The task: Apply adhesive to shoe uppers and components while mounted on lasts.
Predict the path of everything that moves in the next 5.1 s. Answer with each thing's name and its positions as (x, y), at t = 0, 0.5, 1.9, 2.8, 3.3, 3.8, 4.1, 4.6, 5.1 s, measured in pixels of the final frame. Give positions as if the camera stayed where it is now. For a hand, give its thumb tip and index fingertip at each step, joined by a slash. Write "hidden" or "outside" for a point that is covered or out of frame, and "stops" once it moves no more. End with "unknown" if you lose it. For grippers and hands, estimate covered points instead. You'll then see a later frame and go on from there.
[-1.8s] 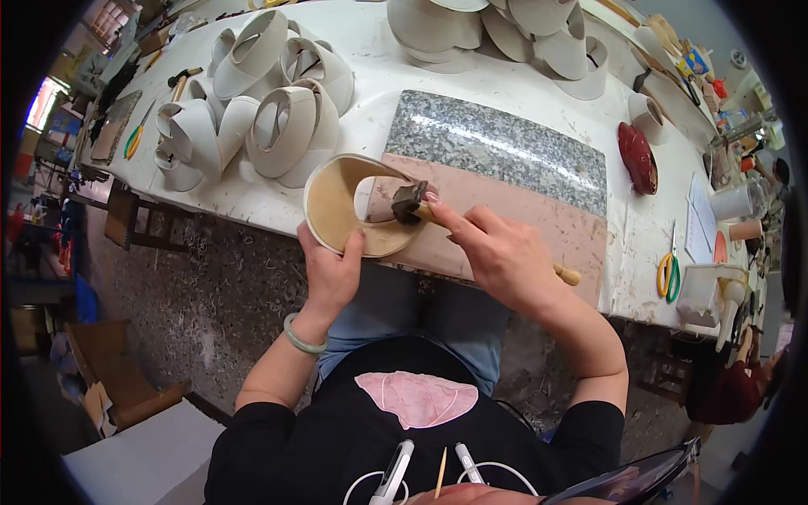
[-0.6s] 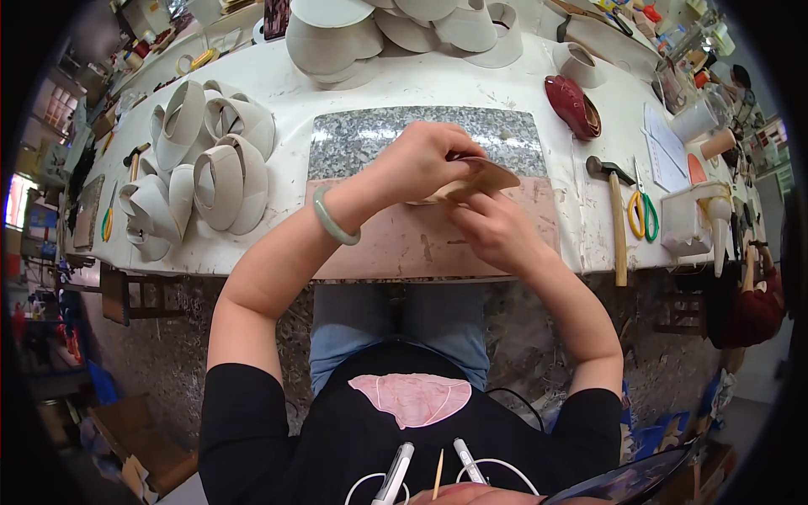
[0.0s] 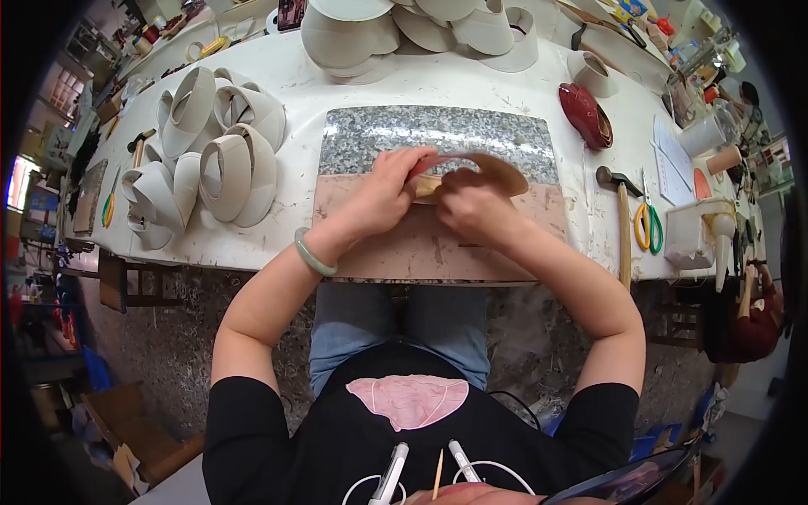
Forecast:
glossy red shoe upper with tan lining: (467, 173) (455, 189) (538, 131) (556, 96) stops
left hand: (412, 183)/(433, 152) (391, 197)/(423, 156) (422, 156)/(438, 162) (301, 156)/(303, 138) (383, 169)/(364, 131) (290, 185)/(306, 152) (211, 229)/(228, 213) (195, 297)/(185, 266) (179, 309)/(208, 309)
right hand: (445, 205)/(449, 199) (444, 226)/(427, 190) (533, 176)/(537, 167) (554, 106)/(563, 88) (398, 277)/(446, 122) (313, 283)/(371, 139) (245, 285)/(254, 174) (231, 238)/(185, 272) (229, 277)/(204, 294)

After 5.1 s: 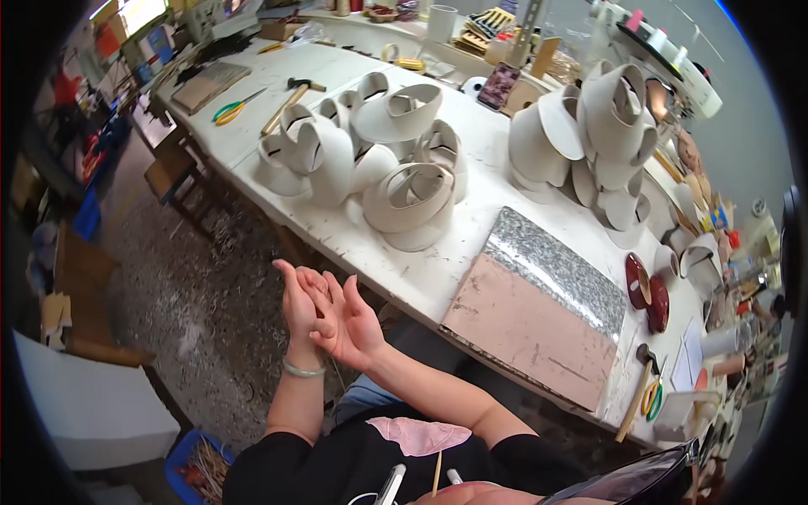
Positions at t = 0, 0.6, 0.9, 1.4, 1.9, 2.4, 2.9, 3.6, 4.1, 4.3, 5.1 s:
red shoe upper with white backing and tan lining: hidden hidden hidden hidden hidden hidden hidden (467, 214) (533, 312) (530, 332) (556, 282)
white inside-out shoe upper: (410, 199) (410, 199) (410, 199) (410, 199) (410, 199) (410, 199) (428, 184) (415, 179) (415, 199) stops
left hand: (276, 263)/(307, 286) (320, 303)/(336, 286) (323, 325)/(337, 328) (260, 311)/(294, 299) (279, 297)/(309, 287) (382, 156)/(373, 130) (420, 190)/(422, 181) (413, 191)/(413, 170) (517, 287)/(520, 268) (517, 288)/(528, 276) (545, 274)/(549, 261)
right hand: (357, 276)/(315, 271) (329, 261)/(331, 252) (313, 296)/(328, 265) (302, 358)/(288, 324) (301, 357)/(286, 320) (399, 266)/(415, 229) (445, 209)/(441, 207) (490, 216)/(487, 215) (500, 340)/(513, 312) (516, 300)/(507, 288) (599, 294)/(575, 274)

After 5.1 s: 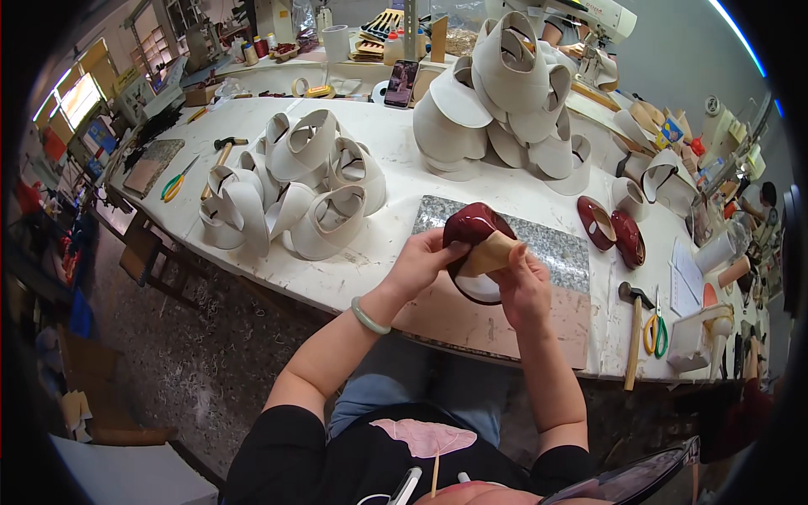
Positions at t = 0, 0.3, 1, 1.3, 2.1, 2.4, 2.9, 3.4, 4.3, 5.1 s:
red shoe upper with white backing and tan lining: (481, 250) (495, 248) (505, 276) (499, 274) (496, 266) (496, 285) (504, 284) (495, 260) (480, 250) (461, 250)
left hand: (466, 246)/(471, 232) (479, 250)/(494, 246) (462, 309)/(461, 309) (479, 303)/(469, 285) (466, 304)/(462, 297) (497, 306)/(489, 303) (461, 302)/(472, 301) (474, 288)/(462, 283) (454, 279)/(444, 278) (447, 275)/(443, 271)
right hand: (528, 246)/(498, 236) (531, 224)/(494, 227) (499, 324)/(494, 314) (493, 303)/(502, 293) (498, 321)/(484, 314) (500, 312)/(506, 303) (528, 321)/(522, 324) (505, 321)/(499, 308) (490, 312)/(482, 299) (474, 309)/(468, 300)

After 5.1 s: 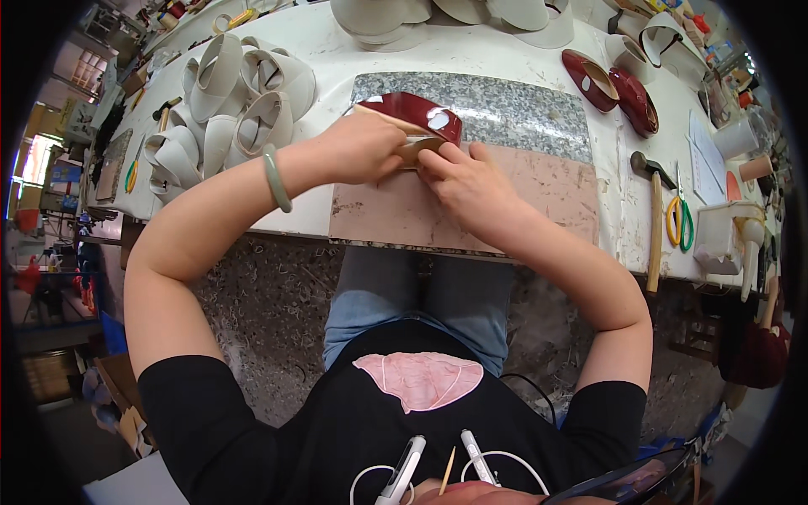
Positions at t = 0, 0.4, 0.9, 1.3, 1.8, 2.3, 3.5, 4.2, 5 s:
red shoe upper with white backing and tan lining: (410, 125) (400, 128) (397, 130) (385, 120) (439, 146) (449, 165) (453, 180) (458, 185) (443, 187)
left hand: (398, 158)/(393, 155) (387, 153)/(378, 148) (380, 155)/(367, 156) (359, 116)/(346, 83) (424, 166)/(412, 148) (431, 158)/(425, 151) (463, 166)/(438, 159) (467, 167)/(444, 158) (448, 168)/(434, 158)
right hand: (443, 194)/(434, 183) (434, 196)/(435, 189) (432, 193)/(411, 172) (392, 197)/(398, 163) (456, 149)/(446, 156) (478, 165)/(480, 161) (473, 180)/(489, 186) (496, 225)/(472, 204) (465, 175)/(478, 173)

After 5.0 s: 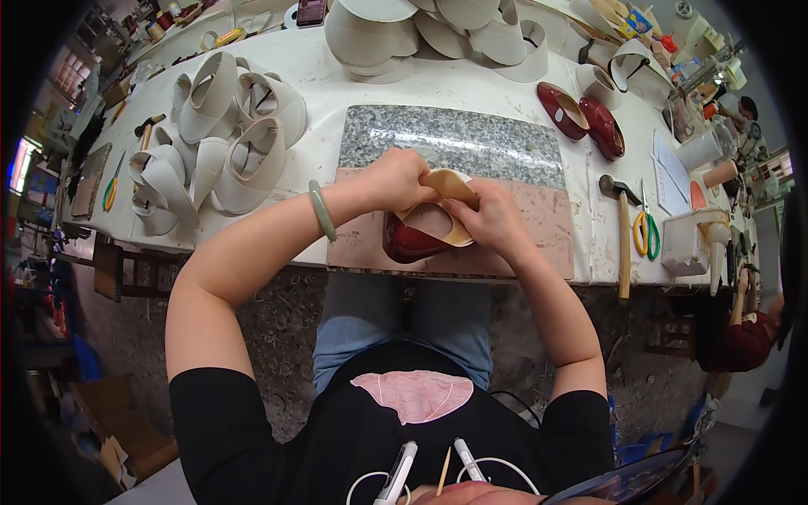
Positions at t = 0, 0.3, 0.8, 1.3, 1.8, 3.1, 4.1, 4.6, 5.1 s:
wooden-handled hammer: (624, 229) (624, 229) (624, 229) (624, 229) (624, 229) (624, 229) (626, 210) (539, 215) (508, 232)
red shoe upper with white backing and tan lining: (431, 217) (431, 219) (437, 215) (428, 209) (426, 212) (452, 202) (471, 198) (472, 197) (480, 211)
left hand: (436, 200)/(421, 190) (436, 200)/(414, 187) (435, 193)/(423, 181) (415, 190)/(406, 183) (406, 195)/(401, 188) (412, 182)/(433, 161) (460, 167)/(461, 157) (465, 165)/(462, 160) (446, 187)/(455, 176)
right hand: (450, 205)/(462, 204) (459, 201)/(467, 183) (462, 237)/(457, 211) (453, 222)/(441, 200) (439, 226)/(423, 201) (441, 271)/(439, 215) (615, 206)/(627, 203) (534, 222)/(537, 183) (503, 246)/(494, 204)

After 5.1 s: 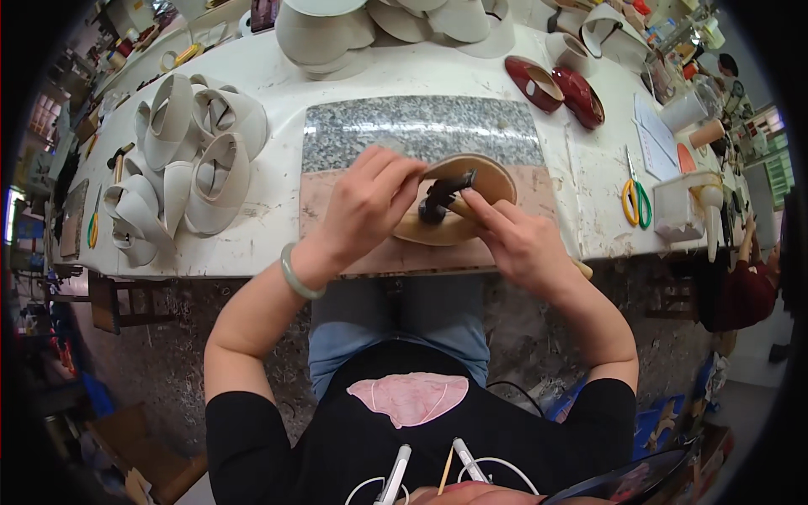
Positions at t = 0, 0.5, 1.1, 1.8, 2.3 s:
wooden-handled hammer: (486, 218) (428, 210) (369, 230) (454, 239) (464, 249)
red shoe upper with white backing and tan lining: (452, 202) (361, 199) (301, 218) (405, 213) (425, 211)
left hand: (413, 180)/(421, 168) (339, 237)/(321, 235) (315, 252)/(282, 229) (373, 225)/(386, 201) (386, 225)/(401, 201)
right hand: (483, 234)/(467, 192) (436, 229)/(404, 186) (400, 244)/(355, 209) (472, 258)/(448, 206) (465, 264)/(437, 213)

